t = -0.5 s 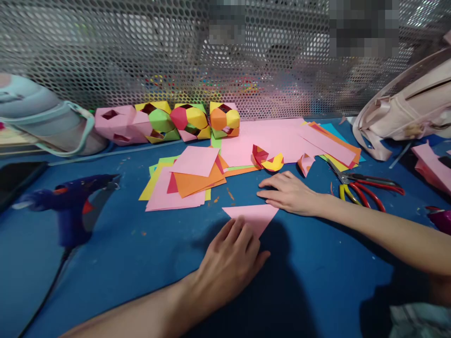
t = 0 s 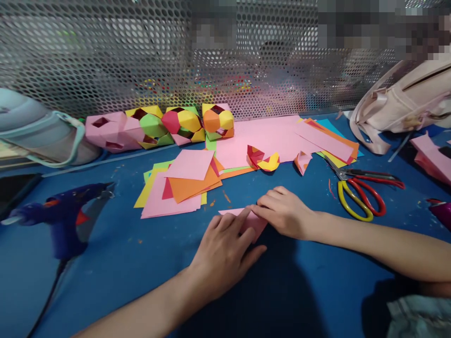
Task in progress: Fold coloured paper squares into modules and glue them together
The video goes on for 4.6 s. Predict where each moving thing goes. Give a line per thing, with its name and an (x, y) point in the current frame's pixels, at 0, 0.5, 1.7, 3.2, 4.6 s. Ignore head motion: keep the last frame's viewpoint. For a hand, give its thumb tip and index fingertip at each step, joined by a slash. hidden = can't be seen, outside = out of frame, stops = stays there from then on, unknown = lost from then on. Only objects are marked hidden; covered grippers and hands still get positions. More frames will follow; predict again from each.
pink paper folded into a triangle: (251, 223) (252, 220) (248, 212) (251, 222) (249, 215)
left hand: (261, 242)/(250, 238) (239, 226)/(230, 223) (236, 215)/(234, 220) (230, 207)/(233, 209) (227, 207)/(231, 209)
right hand: (261, 213)/(252, 210) (283, 207)/(284, 212) (262, 204)/(263, 178) (262, 216)/(260, 218) (260, 228)/(263, 226)

